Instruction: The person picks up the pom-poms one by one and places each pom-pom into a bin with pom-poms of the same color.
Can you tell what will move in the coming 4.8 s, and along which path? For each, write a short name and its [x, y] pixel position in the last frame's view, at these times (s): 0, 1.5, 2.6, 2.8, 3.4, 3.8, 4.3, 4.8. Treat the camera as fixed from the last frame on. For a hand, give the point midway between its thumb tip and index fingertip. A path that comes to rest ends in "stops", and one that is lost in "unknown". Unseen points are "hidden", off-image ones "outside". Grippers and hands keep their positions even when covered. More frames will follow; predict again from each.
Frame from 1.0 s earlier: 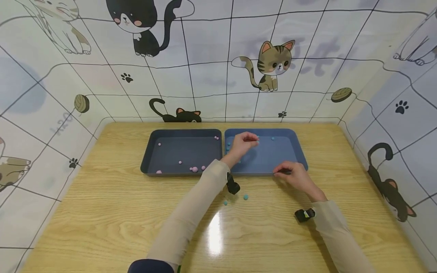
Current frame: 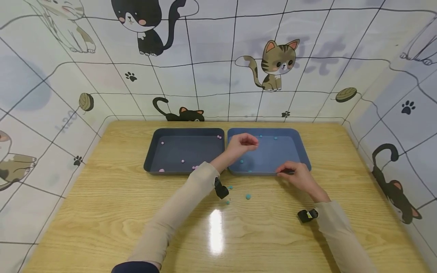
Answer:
left hand: [261, 146] [254, 190] [254, 196] [254, 197] [259, 183] [261, 170] [262, 155] [262, 147]

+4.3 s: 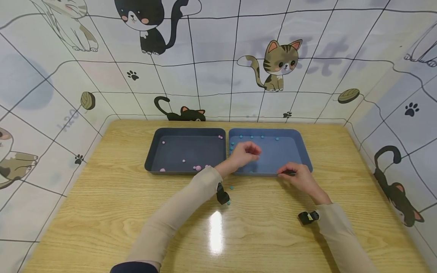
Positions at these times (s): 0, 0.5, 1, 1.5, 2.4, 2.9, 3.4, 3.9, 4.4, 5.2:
left hand: [263, 155] [263, 147] [262, 145] [261, 148] [251, 155] [247, 168] [243, 179] [240, 187] [237, 188] [236, 189]

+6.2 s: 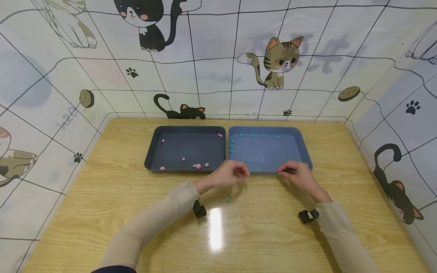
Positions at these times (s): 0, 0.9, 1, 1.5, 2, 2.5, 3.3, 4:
left hand: [248, 178] [257, 156] [258, 155] [259, 146] [262, 139] [259, 139] [250, 152] [242, 174]

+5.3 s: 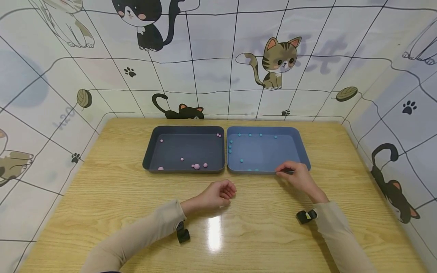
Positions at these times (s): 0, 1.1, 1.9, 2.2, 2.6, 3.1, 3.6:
left hand: [235, 198] [232, 200] [241, 180] [245, 170] [249, 157] [255, 144] [257, 138]

